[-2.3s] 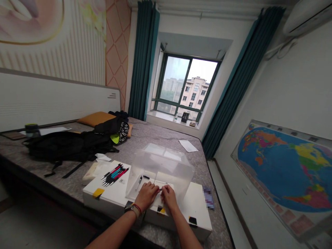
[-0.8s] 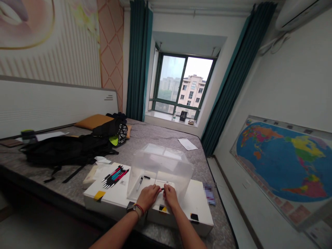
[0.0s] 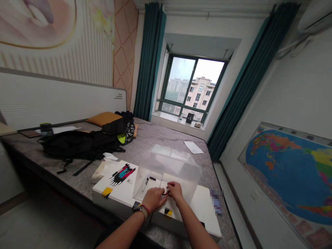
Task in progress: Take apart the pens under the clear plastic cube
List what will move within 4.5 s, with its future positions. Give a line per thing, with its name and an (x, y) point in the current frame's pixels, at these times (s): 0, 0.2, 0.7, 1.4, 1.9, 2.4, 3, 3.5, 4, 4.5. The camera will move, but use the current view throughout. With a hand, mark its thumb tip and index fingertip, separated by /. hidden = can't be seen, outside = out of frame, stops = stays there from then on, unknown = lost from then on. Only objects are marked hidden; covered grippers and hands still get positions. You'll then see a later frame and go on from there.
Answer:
red pen with black ends: (165, 193) (164, 192) (165, 192) (166, 191) (166, 188) (162, 181) (166, 184) stops
left hand: (166, 195)/(163, 194) (165, 195)/(163, 194) (162, 196)/(163, 196) (165, 192)/(164, 193) (163, 192)/(167, 188) (158, 191)/(166, 181) (160, 190)/(164, 177) (159, 182)/(159, 178) (157, 178)/(157, 183) (158, 178)/(156, 184)
right hand: (168, 185)/(167, 183) (163, 180)/(161, 178) (152, 176)/(150, 174) (171, 186)/(169, 193) (169, 188)/(170, 190) (169, 190)/(169, 193) (170, 188)/(168, 192) (171, 187)/(169, 192) (173, 185)/(171, 192) (173, 186)/(171, 192)

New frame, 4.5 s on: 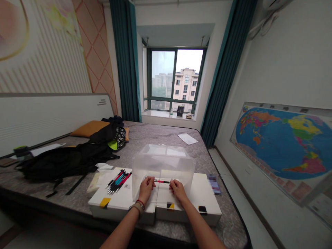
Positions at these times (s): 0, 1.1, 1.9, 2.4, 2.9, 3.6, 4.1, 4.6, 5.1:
red pen with black ends: (162, 181) (162, 182) (163, 182) (163, 181) (160, 184) (156, 184) (153, 183) (154, 184) (157, 184)
right hand: (171, 180)/(171, 186) (169, 182)/(169, 184) (171, 179)/(170, 186) (171, 182)/(172, 182) (168, 184)/(167, 183) (146, 175)/(146, 175) (147, 175)/(145, 175) (148, 176)/(145, 176) (158, 170)/(158, 172)

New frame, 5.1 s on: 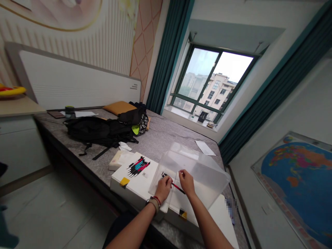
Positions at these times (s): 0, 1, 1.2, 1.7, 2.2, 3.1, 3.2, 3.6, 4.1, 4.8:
red pen with black ends: (175, 186) (181, 184) stops
left hand: (171, 178)/(172, 183) (175, 179)/(174, 183) (176, 180)/(175, 183) (176, 181)/(176, 182) (178, 184)/(177, 182) (177, 181)/(174, 188) (177, 182)/(174, 189) (178, 182)/(174, 189) (178, 182)/(174, 189) (176, 180)/(173, 188)
right hand: (179, 172)/(177, 174) (189, 186)/(186, 192) (190, 186)/(187, 192) (190, 186)/(187, 196) (191, 186)/(188, 194) (192, 187)/(188, 191) (191, 187)/(187, 192) (189, 188)/(188, 190) stops

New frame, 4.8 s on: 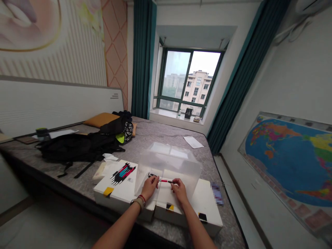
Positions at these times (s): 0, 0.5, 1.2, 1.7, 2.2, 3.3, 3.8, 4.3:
red pen with black ends: (164, 181) (159, 177) (156, 175) (155, 174) (155, 175) (157, 176) (157, 177) (159, 181)
black pen grip piece: (171, 182) (173, 179) (168, 172) (173, 165) (169, 177) hidden hidden hidden
left hand: (159, 177)/(158, 185) (154, 174)/(155, 183) (151, 173)/(153, 181) (149, 172)/(152, 179) (149, 172)/(152, 178) (151, 174)/(154, 180) (152, 174)/(154, 181) (154, 176)/(156, 183)
right hand: (172, 182)/(173, 182) (175, 181)/(175, 180) (171, 172)/(170, 171) (172, 163)/(172, 165) (169, 178)/(168, 178) (165, 183)/(167, 179) (170, 177)/(170, 178) (164, 171)/(164, 171)

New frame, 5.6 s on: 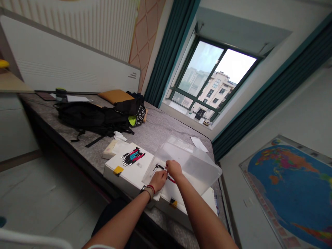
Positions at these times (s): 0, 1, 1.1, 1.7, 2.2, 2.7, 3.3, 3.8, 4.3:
red pen with black ends: (170, 179) (175, 177) (179, 176) (174, 179) (168, 172) stops
left hand: (167, 172)/(167, 179) (169, 171)/(169, 174) (169, 171)/(169, 174) (173, 176)/(170, 173) (171, 173)/(166, 173) (170, 173)/(166, 169) (176, 186)/(179, 183) (179, 190)/(180, 189) (179, 190)/(180, 190)
right hand: (167, 167)/(167, 167) (181, 178)/(178, 180) (184, 178)/(181, 180) (183, 180)/(179, 182) (181, 182)/(179, 179) (182, 181)/(181, 178) (185, 178)/(176, 176) stops

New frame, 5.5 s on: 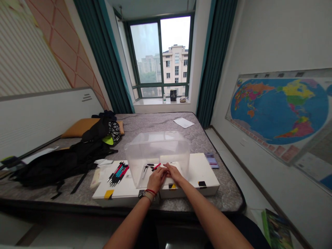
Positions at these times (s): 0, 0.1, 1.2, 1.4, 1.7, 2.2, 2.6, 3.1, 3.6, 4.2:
red pen with black ends: (123, 174) (123, 174) (123, 174) (123, 174) (123, 174) (123, 174) (123, 174) (122, 173) (103, 181) (163, 172)
left hand: (165, 174)/(169, 171) (166, 174)/(169, 171) (154, 172)/(155, 171) (141, 187)/(142, 183) (124, 176)/(124, 172) (127, 171)/(126, 172) (127, 172)/(126, 174) (127, 172)/(125, 175) (118, 178)/(115, 181) (164, 173)/(164, 173)
right hand: (167, 163)/(163, 165) (169, 162)/(164, 164) (167, 164)/(165, 167) (168, 165)/(166, 167) (168, 165)/(166, 167) (167, 165)/(166, 167) (167, 165)/(166, 167) (167, 166)/(166, 168) (167, 165)/(166, 168) (176, 160)/(172, 170)

